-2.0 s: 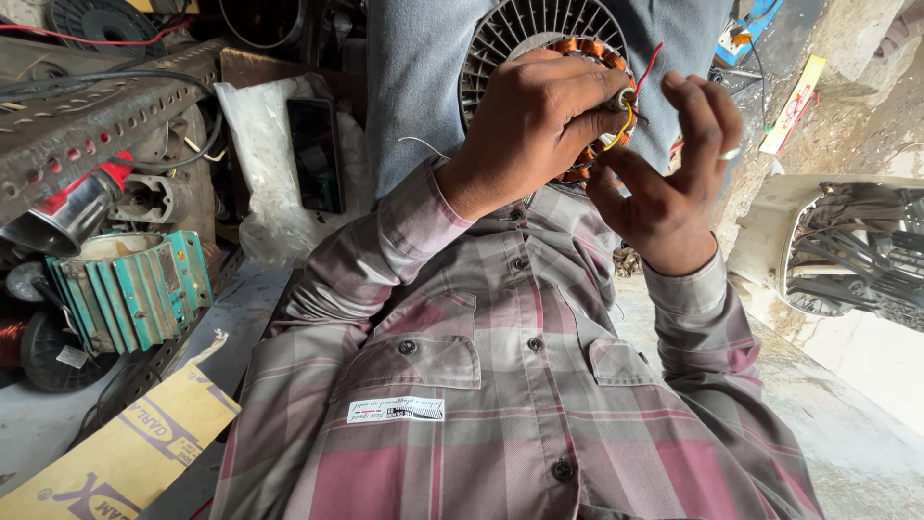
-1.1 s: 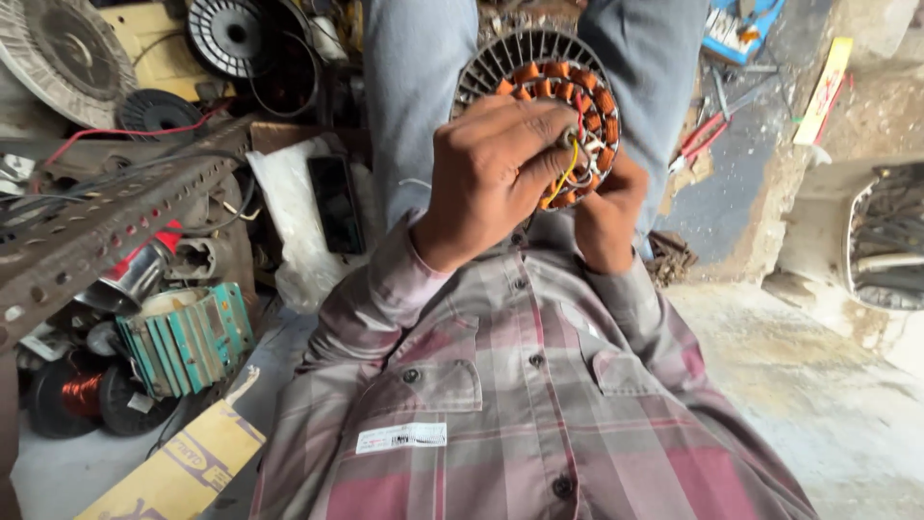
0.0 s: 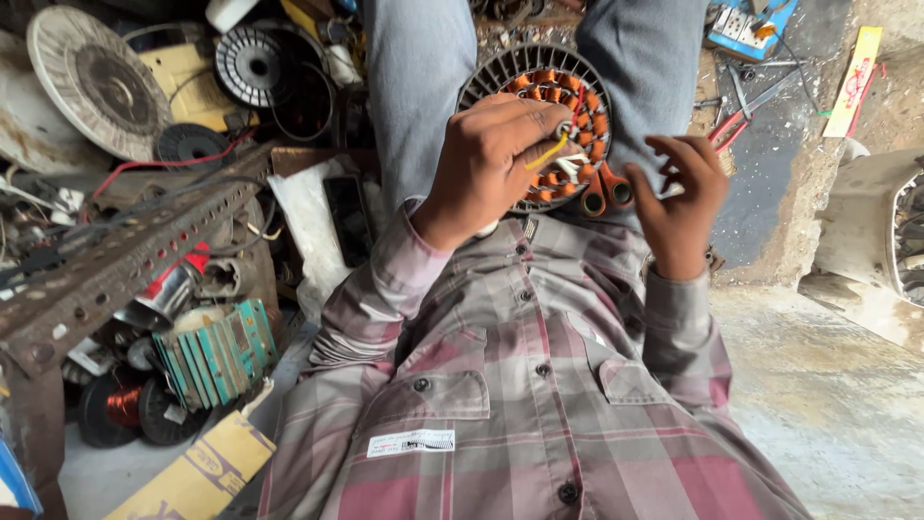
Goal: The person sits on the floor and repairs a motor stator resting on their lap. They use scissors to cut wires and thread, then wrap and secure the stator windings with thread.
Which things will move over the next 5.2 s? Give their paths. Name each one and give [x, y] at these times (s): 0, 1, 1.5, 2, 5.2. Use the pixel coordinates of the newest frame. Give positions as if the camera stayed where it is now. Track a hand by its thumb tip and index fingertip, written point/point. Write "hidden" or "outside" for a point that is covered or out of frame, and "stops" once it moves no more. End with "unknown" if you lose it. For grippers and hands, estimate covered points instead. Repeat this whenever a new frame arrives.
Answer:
copper-wound motor stator: [552, 134] [536, 111] stops
left hand: [569, 146]/[566, 111] outside outside outside outside

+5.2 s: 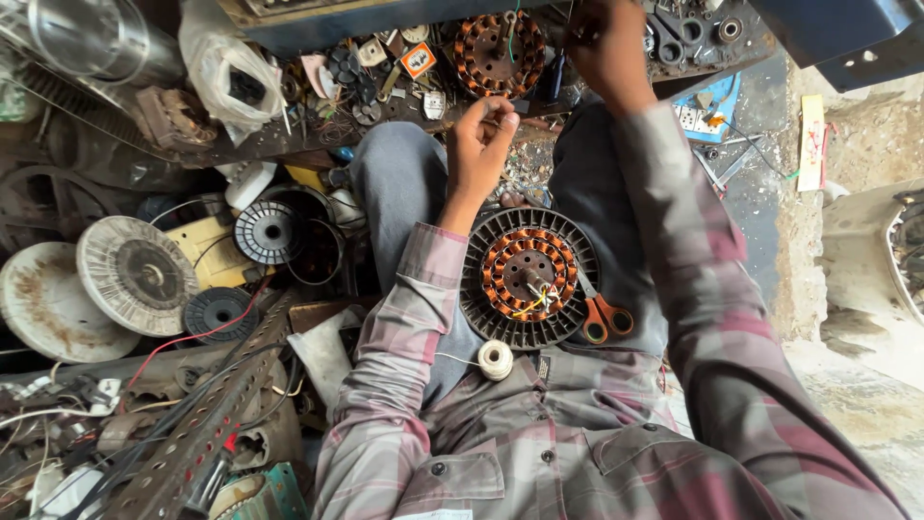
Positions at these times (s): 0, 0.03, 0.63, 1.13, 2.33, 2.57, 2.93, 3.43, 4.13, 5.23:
small white insulation paper piece: [567, 27] [567, 27] [579, 399] [577, 410] [564, 396] [567, 388] [562, 392] [569, 409] [581, 403] [565, 361]
left hand: [523, 100]/[524, 92] [519, 99]/[520, 92] [579, 408]/[575, 398] [573, 414]/[572, 414] [561, 402]/[553, 402] [559, 387]/[551, 389] [556, 388]/[551, 396] [567, 419]/[562, 429] [573, 420]/[568, 421] [554, 377]/[554, 376]
right hand: [545, 21]/[560, 13] [545, 21]/[560, 13] [590, 404]/[589, 394] [577, 410]/[581, 404] [574, 390]/[581, 398] [580, 389]/[584, 397] [574, 396]/[575, 402] [574, 400]/[578, 394] [585, 377]/[583, 381] [586, 372]/[587, 373]

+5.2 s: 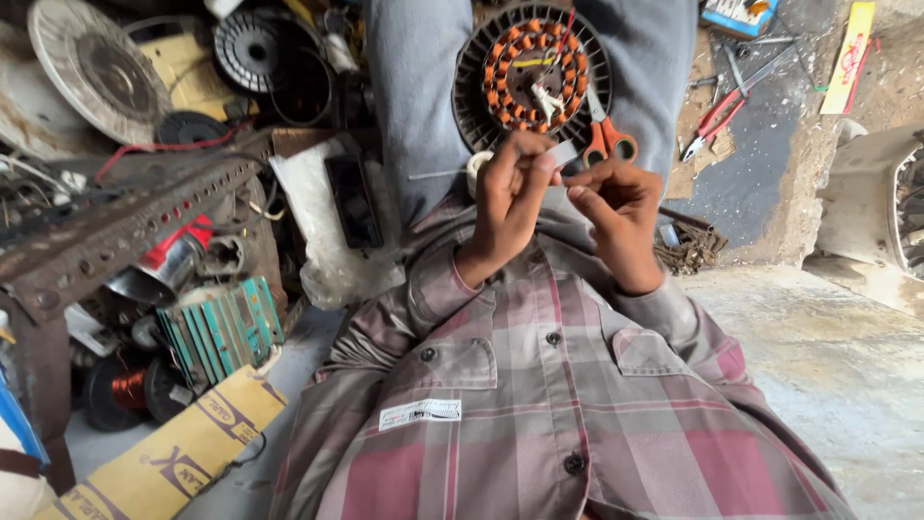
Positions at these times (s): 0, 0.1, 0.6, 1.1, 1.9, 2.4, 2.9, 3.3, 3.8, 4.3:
orange-handled scissors: [603, 131] [603, 131] [629, 142] [588, 218] [581, 214] stops
left hand: [550, 157]/[550, 161] [550, 158]/[544, 160] [548, 155]/[542, 142] [551, 151]/[550, 140] [550, 152]/[551, 143] [550, 151]/[553, 149] [551, 151]/[552, 147] [552, 153]/[551, 144] [553, 159]/[553, 148] [558, 163]/[559, 161]
right hand: [582, 177]/[583, 179] [604, 163]/[607, 157] [620, 155]/[633, 145] [579, 257]/[574, 228] [574, 249]/[571, 224] [571, 251]/[576, 232] [575, 253]/[577, 232] [574, 251]/[577, 231] [574, 251]/[574, 230] [580, 249]/[572, 225]

